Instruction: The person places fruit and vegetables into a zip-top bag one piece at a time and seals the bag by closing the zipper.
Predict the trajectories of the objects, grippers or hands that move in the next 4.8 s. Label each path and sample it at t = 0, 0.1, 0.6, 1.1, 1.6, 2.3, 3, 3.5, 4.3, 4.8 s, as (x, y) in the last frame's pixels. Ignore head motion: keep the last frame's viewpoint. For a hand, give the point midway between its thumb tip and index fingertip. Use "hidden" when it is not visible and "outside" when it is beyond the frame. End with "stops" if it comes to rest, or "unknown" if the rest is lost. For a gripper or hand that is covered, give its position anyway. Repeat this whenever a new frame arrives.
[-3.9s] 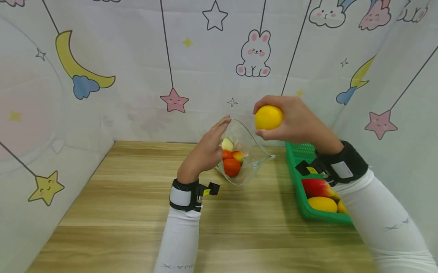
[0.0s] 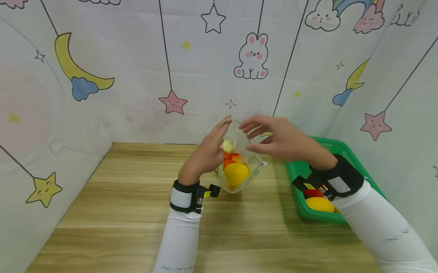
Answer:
red and yellow mango: (313, 193) (313, 193) (313, 193) (313, 193) (313, 193) (313, 193) (313, 193) (316, 190) (312, 184) (311, 171)
right hand: (240, 139) (244, 134) (273, 118) (292, 121) (302, 133) (299, 152) (295, 170) (293, 180) (296, 182) (299, 169)

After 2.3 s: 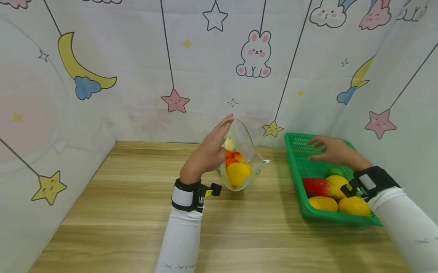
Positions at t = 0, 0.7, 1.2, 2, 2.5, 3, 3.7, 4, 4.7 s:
red and yellow mango: (319, 187) (319, 187) (319, 190) (315, 183) (315, 170) (319, 157) (323, 127) (316, 118) (280, 115)
right hand: (302, 151) (298, 170) (296, 179) (299, 181) (302, 169) (306, 156) (309, 127) (301, 118) (267, 117)

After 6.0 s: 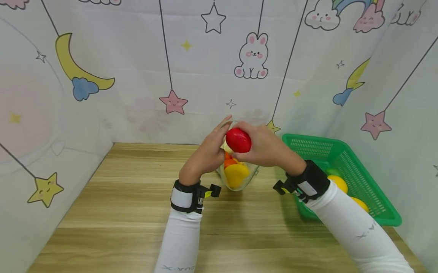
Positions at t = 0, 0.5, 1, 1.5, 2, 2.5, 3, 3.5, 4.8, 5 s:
red and yellow mango: (239, 140) (235, 154) (234, 155) stops
right hand: (229, 144) (230, 154) (228, 157) (228, 155) (230, 156) (228, 154) (227, 160) (238, 152) (301, 125) (308, 130)

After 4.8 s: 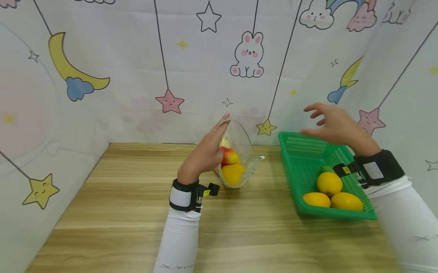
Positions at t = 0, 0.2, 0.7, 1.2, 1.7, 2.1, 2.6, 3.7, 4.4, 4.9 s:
large yellow lemon: (329, 184) (329, 184) (329, 184) (329, 184) (330, 183) (329, 182) (330, 174) (325, 142) (285, 123) (245, 142)
right hand: (296, 123) (303, 128) (314, 148) (316, 167) (315, 177) (314, 181) (312, 170) (306, 136) (266, 120) (227, 144)

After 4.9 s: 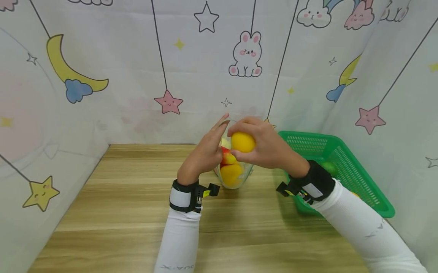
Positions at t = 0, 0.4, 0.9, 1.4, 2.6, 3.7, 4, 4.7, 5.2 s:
large yellow lemon: (244, 143) (230, 151) (227, 161) (227, 177) stops
right hand: (227, 145) (217, 153) (219, 152) (223, 148) (257, 123) (310, 111) (314, 119) (319, 144) (316, 155)

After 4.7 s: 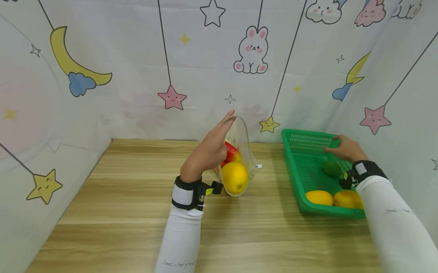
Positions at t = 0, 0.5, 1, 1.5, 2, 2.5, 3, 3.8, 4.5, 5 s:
small green lime: (332, 168) (332, 168) (329, 166) (334, 155) (336, 132) (312, 110) (263, 125) (236, 151) (232, 154) (232, 154)
right hand: (324, 144) (320, 155) (320, 166) (320, 157) (320, 134) (294, 114) (248, 129) (227, 153) (228, 152) (232, 149)

